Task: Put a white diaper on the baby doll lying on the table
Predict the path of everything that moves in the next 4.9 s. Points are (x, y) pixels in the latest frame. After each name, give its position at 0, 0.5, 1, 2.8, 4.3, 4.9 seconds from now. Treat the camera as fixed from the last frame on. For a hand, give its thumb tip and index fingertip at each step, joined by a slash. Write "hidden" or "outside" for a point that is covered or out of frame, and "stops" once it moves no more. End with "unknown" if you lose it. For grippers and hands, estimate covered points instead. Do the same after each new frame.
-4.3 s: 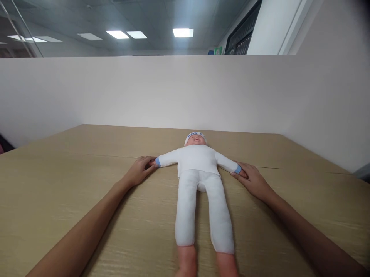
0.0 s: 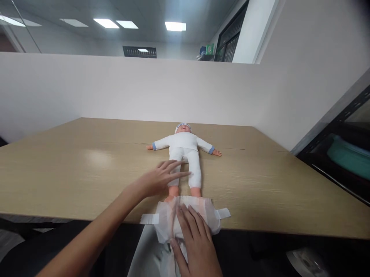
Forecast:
baby doll in white clothes: (185, 148) (183, 149) (179, 139) (181, 148) stops
white diaper with orange print: (184, 231) (184, 216) (184, 205) (180, 168) (181, 150) (180, 149)
left hand: (164, 180)/(190, 174) (189, 186)/(199, 186) (194, 156)/(202, 153) (172, 172)/(174, 165) (177, 137)/(175, 144) (176, 134)/(170, 142)

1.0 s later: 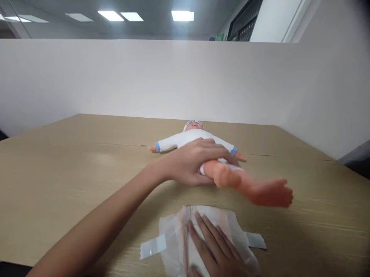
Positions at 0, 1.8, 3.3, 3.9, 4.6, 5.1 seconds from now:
baby doll in white clothes: (197, 146) (198, 158) (193, 156) stops
white diaper with orange print: (202, 248) (198, 192) (197, 159) (193, 155) (193, 162) (193, 164)
left hand: (226, 178)/(239, 173) (185, 199)/(188, 185) (190, 141)/(186, 149) (187, 135)/(178, 145) (187, 140)/(187, 150) (185, 141)/(181, 148)
right hand: (193, 258)/(189, 227) (220, 186)/(204, 179) (212, 149)/(209, 155) (208, 139)/(210, 146) (208, 151)/(201, 141) (223, 164)/(224, 166)

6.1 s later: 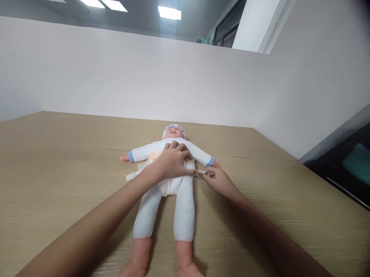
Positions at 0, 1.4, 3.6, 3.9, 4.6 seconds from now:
left hand: (198, 174)/(192, 162) (194, 170)/(192, 150) (137, 155)/(130, 169) (141, 151)/(138, 165) (157, 150)/(157, 158)
right hand: (199, 172)/(207, 178) (184, 153)/(191, 163) unknown

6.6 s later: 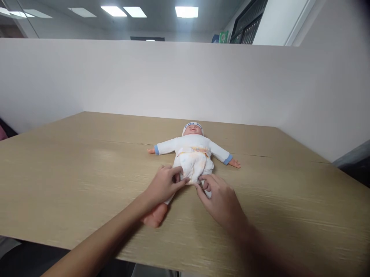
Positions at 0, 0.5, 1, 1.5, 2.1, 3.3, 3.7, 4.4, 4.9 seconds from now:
left hand: (190, 179)/(179, 184) (189, 179)/(183, 181) (189, 179)/(179, 181) (188, 178)/(175, 169) (188, 179)/(185, 175) (189, 177)/(188, 175) (188, 173)/(191, 171) (183, 169)/(181, 175) (171, 160)/(168, 162)
right hand: (198, 184)/(199, 184) (196, 190)/(194, 181) (199, 186)/(199, 181) (199, 185)/(197, 180) (196, 188)/(195, 181) (199, 180)/(201, 181) (198, 179)/(197, 181) (201, 180)/(206, 185) (218, 170)/(218, 179)

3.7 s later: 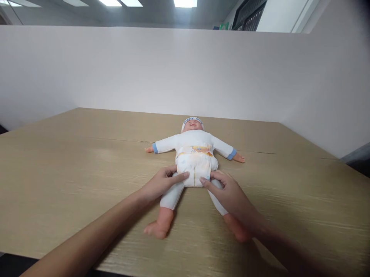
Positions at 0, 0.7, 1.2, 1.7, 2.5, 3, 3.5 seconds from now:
baby doll in white clothes: (195, 162) (195, 162) (195, 162) (194, 163) outside hidden outside
white diaper with orange print: (195, 167) (196, 169) (196, 169) (196, 169) outside outside outside
left hand: (192, 173)/(195, 171) (186, 169)/(183, 176) (172, 159)/(169, 161) (175, 145)/(169, 138) (159, 242)/(140, 222) unknown
right hand: (202, 179)/(200, 181) (206, 180)/(211, 186) (224, 169)/(223, 179) (214, 150)/(216, 141) (263, 186)/(248, 166) outside outside

